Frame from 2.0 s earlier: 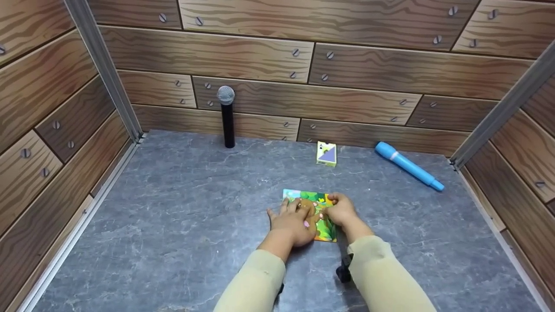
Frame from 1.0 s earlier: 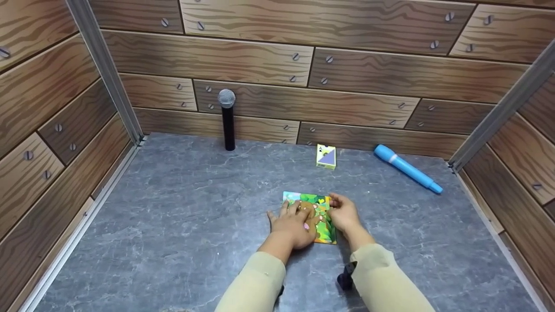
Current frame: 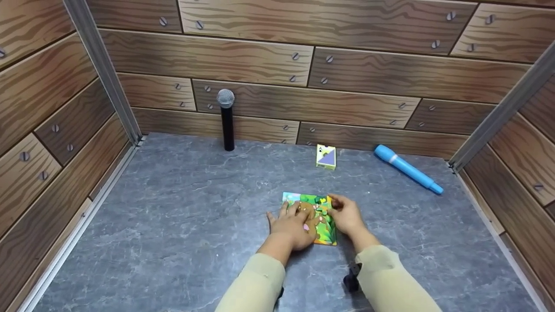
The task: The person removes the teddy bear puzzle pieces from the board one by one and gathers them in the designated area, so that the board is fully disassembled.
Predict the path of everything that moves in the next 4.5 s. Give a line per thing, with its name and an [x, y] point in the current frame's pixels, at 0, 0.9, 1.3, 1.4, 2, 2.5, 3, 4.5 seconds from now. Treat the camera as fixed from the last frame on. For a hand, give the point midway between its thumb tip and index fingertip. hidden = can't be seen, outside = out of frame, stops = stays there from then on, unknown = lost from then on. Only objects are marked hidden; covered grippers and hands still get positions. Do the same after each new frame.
green puzzle piece with yellow flower: [323, 202] [341, 197] stops
right hand: [337, 205] [353, 197] [358, 197] [357, 198] [355, 201] [351, 201] [354, 201] [322, 206]

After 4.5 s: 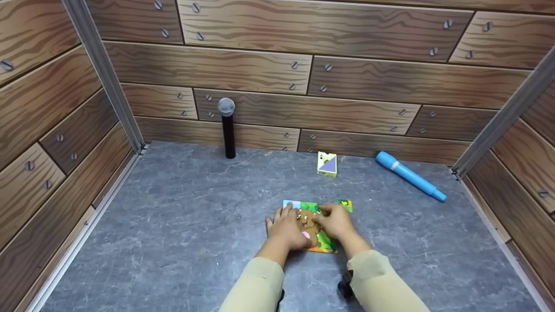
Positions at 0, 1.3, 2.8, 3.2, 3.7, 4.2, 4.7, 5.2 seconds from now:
green and brown bear head puzzle piece: [309, 209] [309, 210] [348, 197] [358, 198] [366, 202] stops
right hand: [323, 214] [321, 213] [361, 200] [371, 202] [379, 206] stops

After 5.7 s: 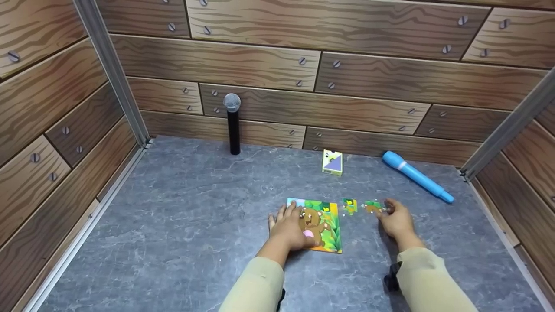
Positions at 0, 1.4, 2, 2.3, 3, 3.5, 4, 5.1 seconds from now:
blue sky and green puzzle piece: [298, 203] [298, 203] [298, 203] [298, 203] [298, 203] [299, 207] [298, 207] [314, 198]
right hand: [388, 209] [334, 205] [312, 212] [310, 212] [311, 213] [311, 212] [312, 210] [327, 201]

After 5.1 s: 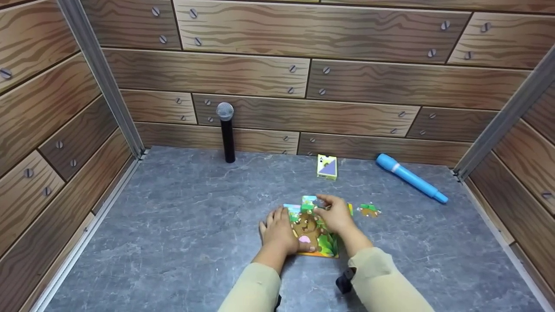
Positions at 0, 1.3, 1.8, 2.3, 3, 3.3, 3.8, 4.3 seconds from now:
blue sky and green puzzle piece: [310, 204] [354, 189] [375, 190] [387, 198] [395, 208] [394, 210] stops
right hand: [323, 205] [367, 192] [387, 192] [399, 200] [408, 210] [408, 211] stops

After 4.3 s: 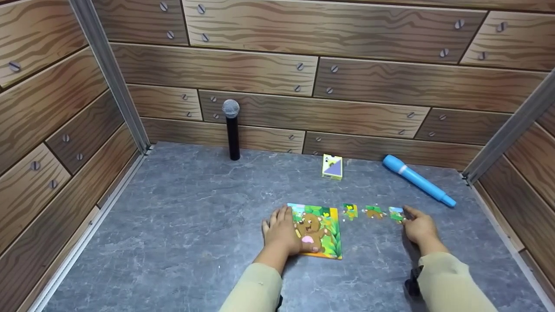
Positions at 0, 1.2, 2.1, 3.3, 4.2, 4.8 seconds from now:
right hand: [410, 215] [366, 210] [338, 229] stops

